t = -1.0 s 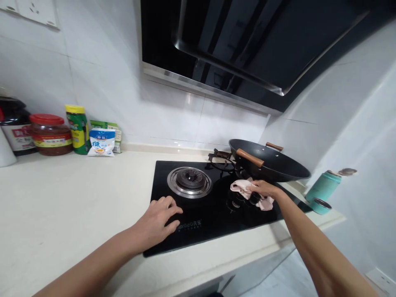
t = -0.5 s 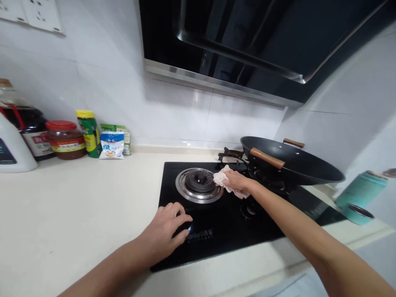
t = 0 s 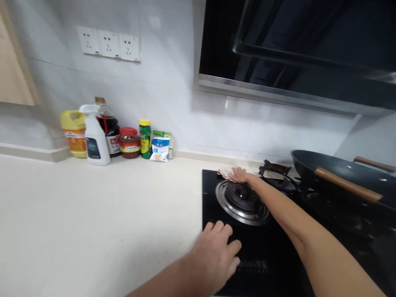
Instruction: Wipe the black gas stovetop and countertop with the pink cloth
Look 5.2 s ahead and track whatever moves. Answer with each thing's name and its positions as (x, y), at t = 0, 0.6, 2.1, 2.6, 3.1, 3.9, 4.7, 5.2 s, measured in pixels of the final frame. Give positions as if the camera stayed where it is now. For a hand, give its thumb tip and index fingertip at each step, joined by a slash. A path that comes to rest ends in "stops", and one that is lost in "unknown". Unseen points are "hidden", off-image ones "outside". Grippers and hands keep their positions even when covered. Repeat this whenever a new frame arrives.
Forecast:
pink cloth: (228, 174) (209, 185) hidden hidden (247, 179) (211, 179) (208, 184) (228, 220)
left hand: (240, 261)/(239, 249) (212, 207)/(218, 207) (218, 222)/(221, 229) (221, 227)/(224, 235) (229, 235)/(229, 241) (224, 235)/(225, 239) (220, 228)/(222, 231) (221, 228)/(220, 238)
right hand: (225, 176)/(230, 170) (200, 202)/(200, 189) unknown

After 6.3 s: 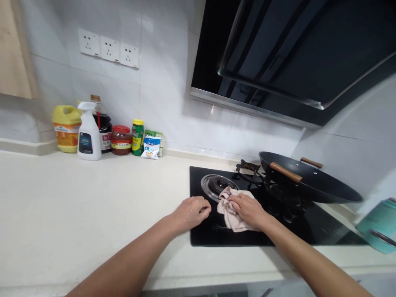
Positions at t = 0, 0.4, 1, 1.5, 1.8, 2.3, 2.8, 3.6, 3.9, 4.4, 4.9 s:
pink cloth: (235, 209) (245, 193) (222, 173) (185, 168) (190, 181) (207, 225) (220, 262) (241, 221) (245, 225) (243, 238) (98, 236)
left hand: (208, 210)/(210, 215) (209, 211)/(211, 218) (218, 225)/(214, 231) (212, 216)/(207, 221) (198, 189)/(199, 189) (207, 200)/(206, 198) (206, 284)/(203, 239) (224, 256)/(223, 234) (271, 225)/(249, 201) (275, 263)/(259, 227) (137, 236)/(132, 209)
right hand: (231, 202)/(228, 202) (241, 192)/(238, 190) (221, 174)/(222, 177) (188, 174)/(189, 168) unknown

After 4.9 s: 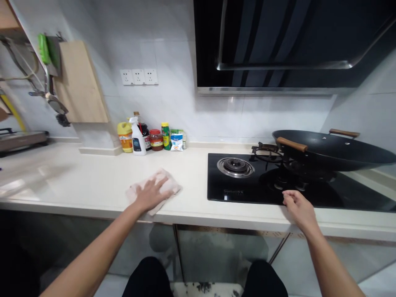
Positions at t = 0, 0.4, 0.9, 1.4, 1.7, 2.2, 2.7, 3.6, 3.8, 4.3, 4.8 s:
pink cloth: (153, 191) (198, 217) (292, 218) (320, 219) (306, 215) (294, 208) (266, 208) (268, 196) (265, 189) (267, 189) (252, 193)
left hand: (173, 192)/(169, 180) (211, 236)/(211, 210) (316, 252)/(323, 224) (346, 241)/(350, 223) (336, 247)/(339, 209) (311, 217)/(289, 193) (271, 209)/(265, 192) (281, 167)/(271, 173) (293, 164)/(285, 173) (297, 182)/(291, 180) (280, 172)/(267, 179)
right hand: (285, 195)/(283, 194) (298, 194)/(296, 193) (364, 286)/(360, 288) (368, 268)/(363, 265) (324, 212)/(321, 202) (294, 190)/(286, 184) (267, 191)/(263, 190) (334, 196)/(329, 195) stops

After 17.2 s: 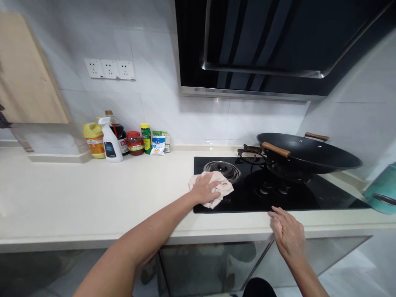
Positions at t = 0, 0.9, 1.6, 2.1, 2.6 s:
pink cloth: (212, 188) (225, 219) (252, 226) (150, 228) (200, 229)
left hand: (220, 194)/(221, 182) (240, 244)/(244, 222) (215, 231)/(216, 212) unknown
right hand: (275, 219)/(268, 214) (276, 223)/(269, 216) (238, 221)/(239, 206) (127, 261)/(134, 223) (198, 252)/(199, 224)

